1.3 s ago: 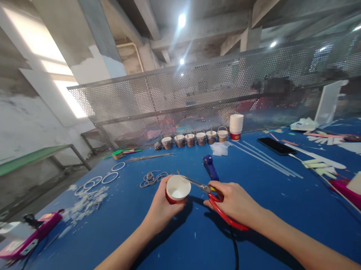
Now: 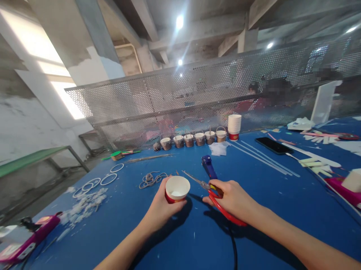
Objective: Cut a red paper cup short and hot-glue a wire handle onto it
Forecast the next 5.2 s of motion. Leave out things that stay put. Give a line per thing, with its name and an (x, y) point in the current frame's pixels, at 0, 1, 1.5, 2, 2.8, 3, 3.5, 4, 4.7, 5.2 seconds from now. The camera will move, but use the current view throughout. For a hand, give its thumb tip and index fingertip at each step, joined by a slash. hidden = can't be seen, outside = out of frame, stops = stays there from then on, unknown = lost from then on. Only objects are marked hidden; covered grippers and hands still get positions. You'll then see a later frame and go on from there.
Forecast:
red paper cup: (177, 191) (175, 187) (146, 187) (118, 200) (78, 210) (84, 202) (109, 186) (125, 179) stops
red and yellow scissors: (213, 192) (216, 186) (253, 179) (263, 191) (259, 190) stops
long gray string: (151, 179) (151, 179) (151, 179) (151, 179) (151, 179) (100, 199) (151, 137) (182, 158) (156, 160) (163, 165)
left hand: (184, 200)/(177, 180) (181, 195)/(176, 178) (154, 188)/(149, 176) (125, 201)/(121, 187) (81, 213)/(85, 189) (85, 205)/(89, 185) (110, 187)/(112, 174) (127, 178)/(128, 168) (126, 180)/(125, 172) (127, 182)/(126, 173)
right hand: (205, 199)/(208, 194) (206, 195)/(208, 187) (246, 186)/(245, 168) (256, 186)/(256, 178) (118, 204)/(122, 195) (141, 184)/(144, 178) (162, 122)/(162, 122) (173, 102)/(170, 98) (158, 129)/(157, 128) (161, 149)/(164, 147)

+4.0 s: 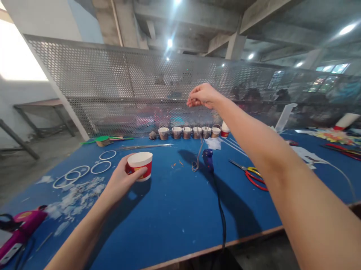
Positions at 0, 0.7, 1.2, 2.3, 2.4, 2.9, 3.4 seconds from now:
red paper cup: (140, 166) (135, 167) (137, 168) (134, 167) (133, 167) (130, 167) (128, 166)
long gray string: (200, 149) (171, 147) (170, 154) (167, 148) stops
left hand: (147, 165)/(138, 155) (140, 167)/(131, 159) (142, 169)/(134, 160) (140, 168)/(132, 159) (138, 167)/(130, 159) (137, 166)/(128, 158) (135, 166)/(126, 158)
right hand: (191, 93)/(192, 89) (165, 117)/(165, 116) (165, 138)/(166, 136) unknown

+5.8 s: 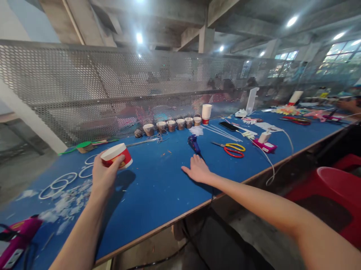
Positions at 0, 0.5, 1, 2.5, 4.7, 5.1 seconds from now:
red paper cup: (109, 157) (107, 157) (108, 158) (90, 164) (45, 200) (67, 189)
right hand: (178, 165)/(185, 159) (169, 153)/(172, 152) (150, 162)/(156, 158) (127, 152)/(128, 148) (88, 243)/(76, 235) (110, 179)/(106, 172)

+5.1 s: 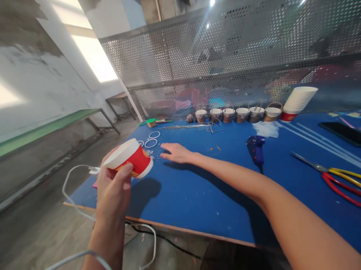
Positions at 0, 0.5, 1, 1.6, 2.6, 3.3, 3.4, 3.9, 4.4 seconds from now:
red paper cup: (130, 160) (128, 159) (161, 155) (222, 145) (222, 153) stops
long gray string: (213, 127) (213, 127) (213, 127) (213, 127) (213, 127) (207, 126) (209, 126) (204, 118) (212, 108)
blue hot glue gun: (256, 149) (256, 149) (256, 149) (254, 143) (266, 149) stops
left hand: (133, 160)/(125, 149) (129, 160)/(123, 149) (169, 156)/(158, 146) (234, 146)/(221, 136) (230, 158)/(217, 140) (194, 139)/(191, 136) (194, 141)/(191, 137) (187, 140)/(188, 137) (193, 146)/(195, 145)
right hand: (161, 155)/(160, 147) (153, 162)/(163, 150) (169, 212)/(165, 197) (251, 147)/(255, 150) (296, 125)/(286, 137) (208, 130)/(209, 128) (207, 125)/(208, 123) (200, 101)/(201, 101) (208, 81)/(209, 83)

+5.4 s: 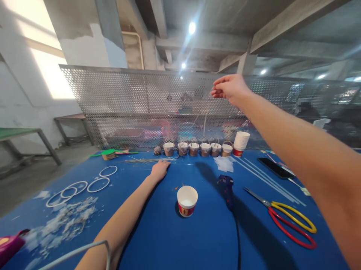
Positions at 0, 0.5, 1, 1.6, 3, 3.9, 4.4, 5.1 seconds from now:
long gray string: (205, 124) (191, 156) (203, 76) outside (160, 254) stops
left hand: (171, 167)/(171, 165) (189, 143)/(181, 128) (116, 149)/(119, 147) outside/(157, 255) (155, 165)/(155, 159) (159, 165)/(159, 162) (155, 165)/(155, 162) unknown
right hand: (216, 88)/(215, 84) (181, 85)/(179, 83) outside (272, 224)/(265, 224) unknown

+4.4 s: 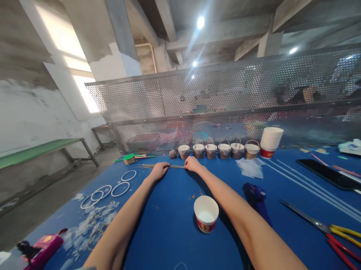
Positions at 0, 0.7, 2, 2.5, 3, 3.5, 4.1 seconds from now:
long gray string: (180, 265) (180, 265) (180, 265) (180, 265) (180, 265) outside (174, 241)
bundle of thin wires: (171, 166) (168, 165) (162, 164) (166, 167) stops

